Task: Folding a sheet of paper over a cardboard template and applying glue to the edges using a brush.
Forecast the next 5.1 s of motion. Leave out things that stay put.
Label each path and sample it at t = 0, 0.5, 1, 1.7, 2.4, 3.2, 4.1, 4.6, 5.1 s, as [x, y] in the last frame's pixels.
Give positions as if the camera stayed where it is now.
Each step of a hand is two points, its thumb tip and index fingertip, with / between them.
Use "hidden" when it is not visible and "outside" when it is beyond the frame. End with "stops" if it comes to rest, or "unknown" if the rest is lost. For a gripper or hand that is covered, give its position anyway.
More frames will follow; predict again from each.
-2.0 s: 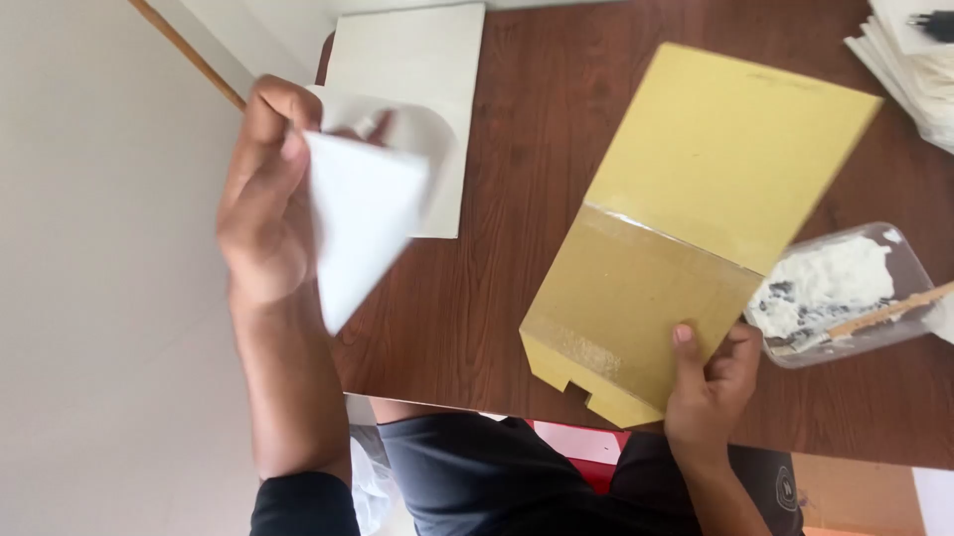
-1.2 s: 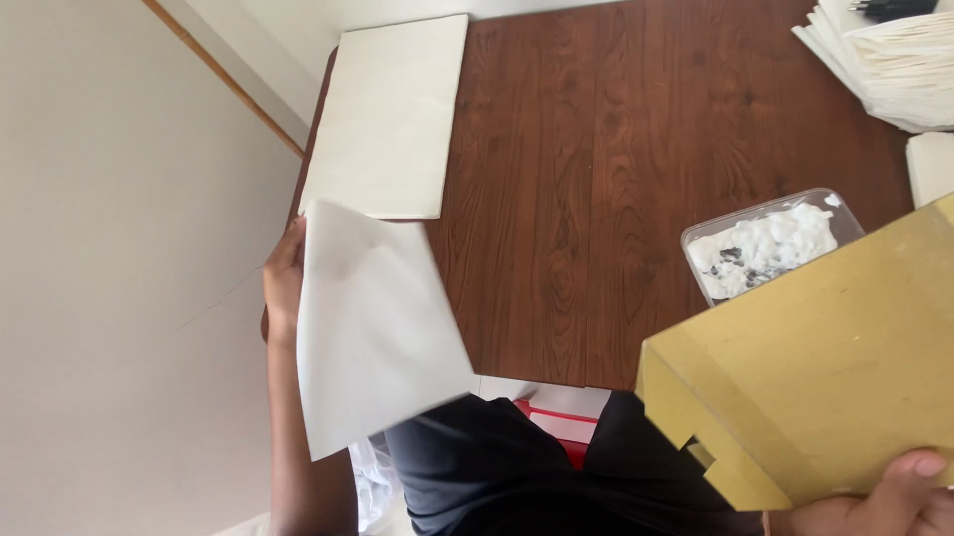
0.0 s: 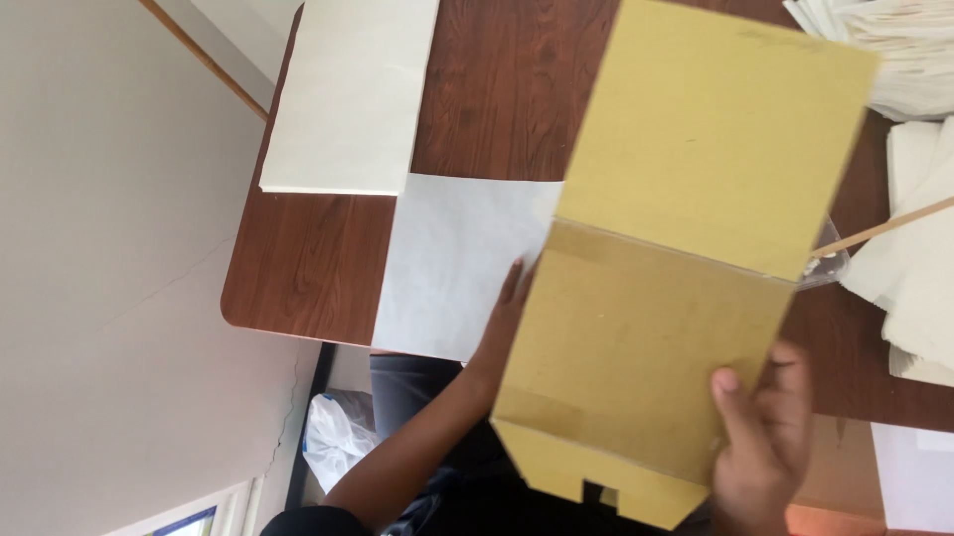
white paper sheet: [474, 268] [585, 254] [452, 278] [444, 281] [442, 280] [454, 284] [538, 262] [540, 279] [553, 277]
yellow cardboard template: [674, 261] [405, 306] [542, 239] [527, 201] [526, 199] [541, 197] [546, 165] [546, 165] [574, 167]
left hand: [563, 316]/[574, 281] [542, 313]/[549, 276] [465, 305]/[443, 259] [454, 296]/[431, 255] [375, 324]/[346, 301] [352, 342]/[370, 354] [597, 364]/[569, 343] [491, 262]/[459, 237] [515, 226]/[496, 234]
right hand: [726, 379]/[747, 345] [502, 336]/[494, 315] [609, 270]/[610, 251] [581, 239]/[590, 212] [581, 267]/[590, 234] [555, 319]/[544, 294] [627, 321]/[612, 301] [594, 336]/[586, 319] [598, 321]/[594, 317]

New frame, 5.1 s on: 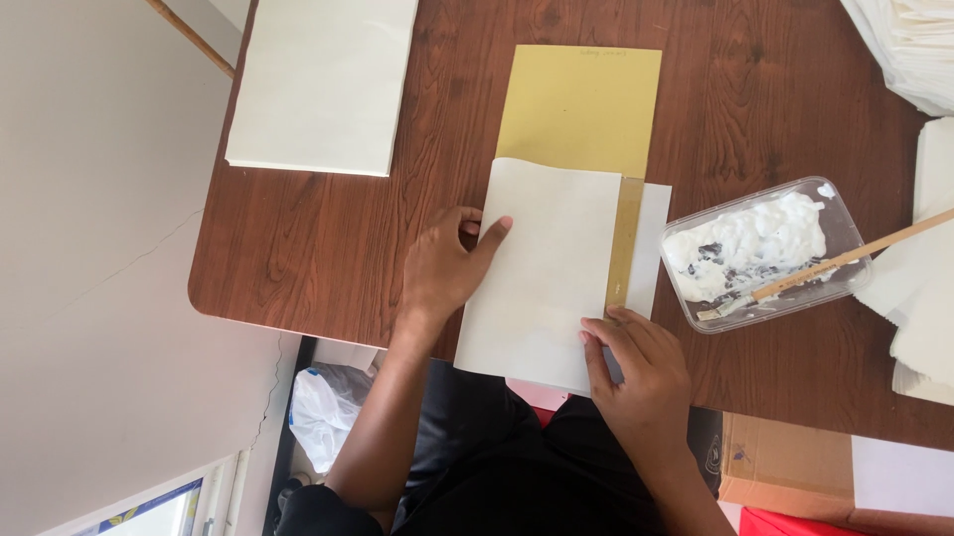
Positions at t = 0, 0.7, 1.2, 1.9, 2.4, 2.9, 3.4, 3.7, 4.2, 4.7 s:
white paper sheet: [544, 275] [531, 287] [507, 323] [485, 341] [500, 344] [503, 358] [500, 368] stops
yellow cardboard template: [572, 156] [546, 143] [511, 158] [470, 190] [490, 195] [492, 209] [483, 219] [488, 222] [479, 228] [481, 230]
left hand: [505, 220]/[484, 226] [479, 224]/[479, 218] [434, 280]/[427, 310] [382, 295]/[359, 346] [403, 304]/[368, 354] [412, 307]/[366, 359] [407, 311]/[370, 364] [408, 318]/[376, 370] [406, 314]/[360, 366] [402, 306]/[366, 355]
right hand: [591, 329]/[587, 324] [611, 301]/[613, 275] [602, 255]/[597, 285] [570, 287]/[558, 300] [572, 293]/[575, 304] [591, 306]/[573, 316] [587, 314]/[565, 290] [592, 316]/[569, 294] [568, 333]/[561, 275] [568, 320]/[577, 345]

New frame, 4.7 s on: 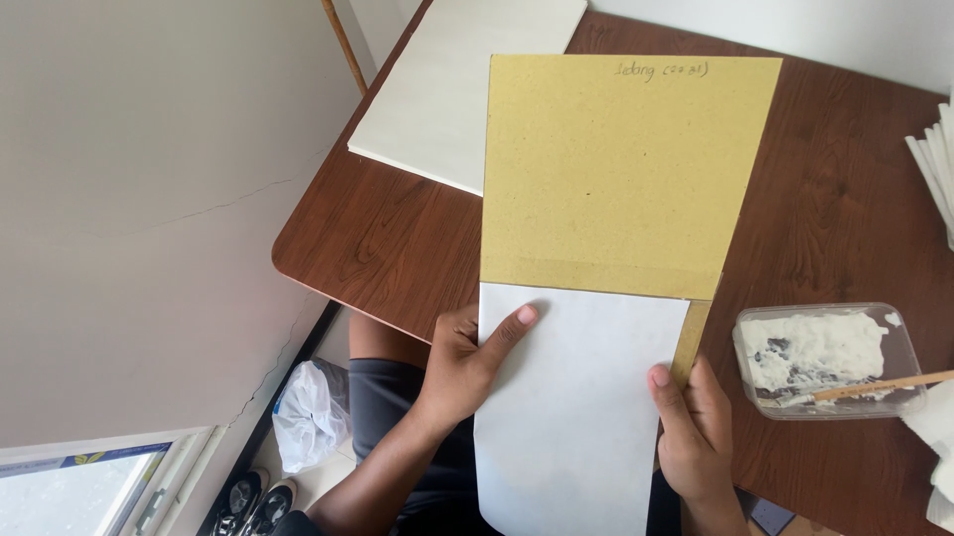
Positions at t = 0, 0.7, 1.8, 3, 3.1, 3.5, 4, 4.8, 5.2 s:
white paper sheet: [575, 405] [557, 433] [555, 331] [569, 332] [567, 330] [572, 325] [567, 322] [574, 317] [576, 320]
yellow cardboard template: [604, 268] [615, 268] [590, 211] [608, 222] stops
left hand: [530, 313]/[478, 349] [538, 311]/[522, 332] [574, 224]/[554, 238] [581, 259]/[557, 234] [578, 272]/[578, 255] [593, 290]/[606, 250] [591, 301]/[604, 251] [600, 334]/[609, 251] [576, 389]/[610, 252]
right hand: [659, 371]/[659, 398] [636, 419]/[670, 294] [677, 309]/[710, 284] [660, 328]/[644, 309] [661, 327]/[647, 307] [654, 317]/[660, 292] [653, 312]/[673, 291] stops

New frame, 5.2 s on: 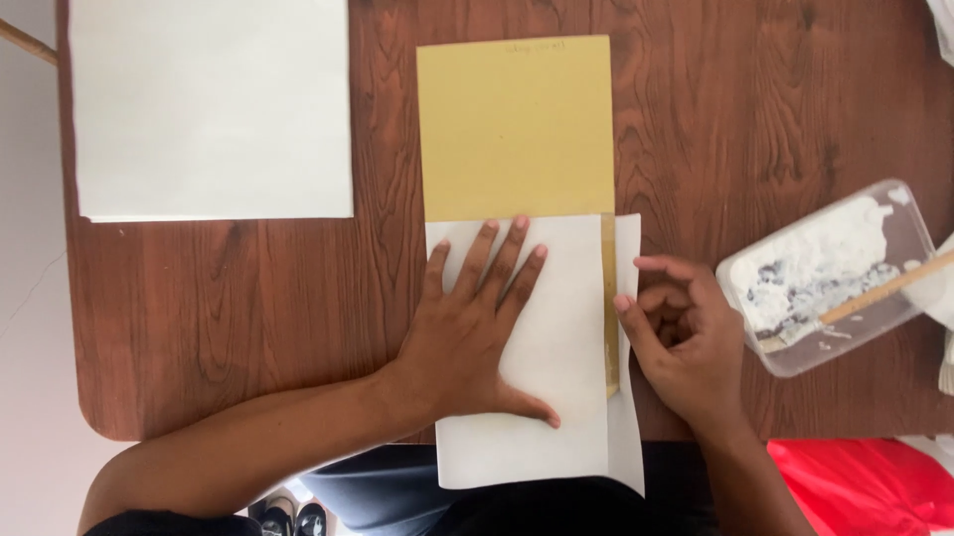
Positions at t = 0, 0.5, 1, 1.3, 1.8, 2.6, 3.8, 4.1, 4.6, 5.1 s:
white paper sheet: [529, 351] [532, 371] [534, 350] [538, 348] [533, 376] [532, 367] stops
left hand: [559, 427]/[540, 246] [552, 338]/[543, 255] [568, 375]/[569, 273] [586, 378]/[574, 264] [582, 348]/[575, 247] [577, 317]/[567, 234] [572, 334]/[580, 255] [574, 328]/[580, 251] [576, 326]/[580, 247] [575, 316]/[577, 235]
right hand: [622, 298]/[640, 266] [655, 379]/[661, 340] [621, 464]/[647, 415] [624, 431]/[639, 381] [598, 331]/[631, 286] [638, 345]/[658, 311] [602, 296]/[607, 309] [602, 296]/[605, 304] [593, 305]/[597, 308] [627, 284]/[599, 260]

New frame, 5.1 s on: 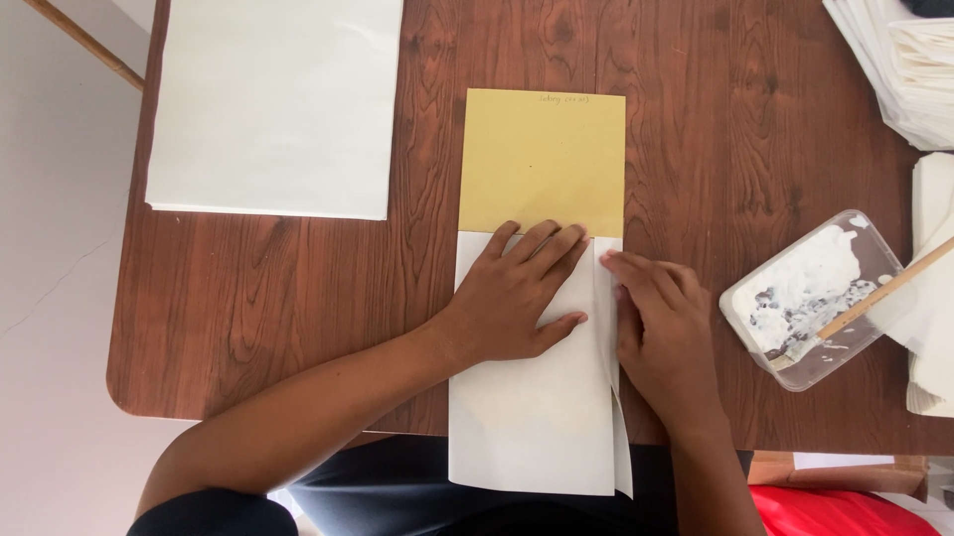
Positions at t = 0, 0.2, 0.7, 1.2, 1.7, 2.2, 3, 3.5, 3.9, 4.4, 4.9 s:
white paper sheet: [537, 363] [538, 365] [535, 363] [532, 355] [532, 356] [533, 360] [532, 353] [532, 355] [529, 355] [538, 354] [531, 270]
yellow cardboard template: [543, 205] [543, 205] [543, 205] [543, 205] [543, 205] [543, 205] [543, 205] [543, 205] [543, 205] [520, 195] [570, 100]
left hand: [579, 317]/[583, 246] [579, 320]/[584, 246] [578, 316]/[594, 251] [582, 306]/[589, 248] [585, 298]/[601, 241] [575, 294]/[591, 259] [558, 289]/[585, 257] [562, 291]/[585, 258] [558, 288]/[576, 256] [550, 281]/[572, 245] [435, 164]/[442, 134]
right hand: [626, 289]/[602, 266] [621, 291]/[602, 263] [615, 305]/[610, 274] [592, 405]/[572, 353] [569, 510]/[569, 430] [627, 350]/[599, 320] [573, 526]/[557, 417] [644, 377]/[636, 327] [606, 274]/[616, 275] [582, 246]/[576, 251] [628, 165]/[625, 134]

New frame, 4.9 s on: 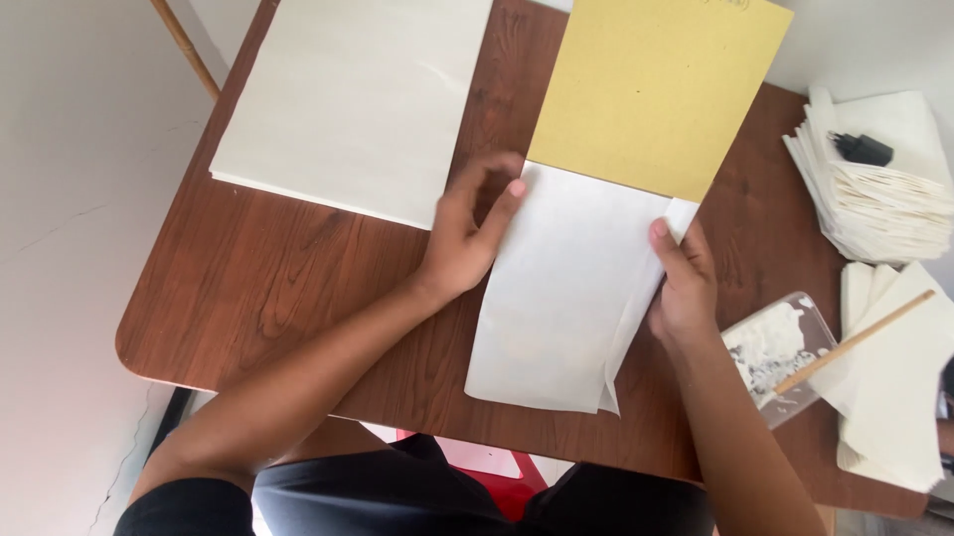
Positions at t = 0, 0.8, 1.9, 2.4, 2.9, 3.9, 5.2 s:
white paper sheet: [569, 286] [564, 314] [554, 319] [545, 314] [551, 311] [505, 208] [514, 315]
yellow cardboard template: [626, 156] [609, 216] [585, 194] [572, 187] [570, 186] [477, 79] [535, 207]
left hand: [519, 180]/[524, 160] [546, 220]/[544, 249] [534, 197]/[519, 223] [509, 198]/[497, 221] [522, 193]/[511, 220] [454, 101]/[459, 95] [503, 206]/[451, 229]
right hand: [658, 215]/[654, 193] [708, 211]/[685, 188] [713, 236]/[644, 204] [629, 242]/[616, 230] [618, 240]/[610, 244] [565, 323]/[559, 333] [600, 275]/[621, 290]

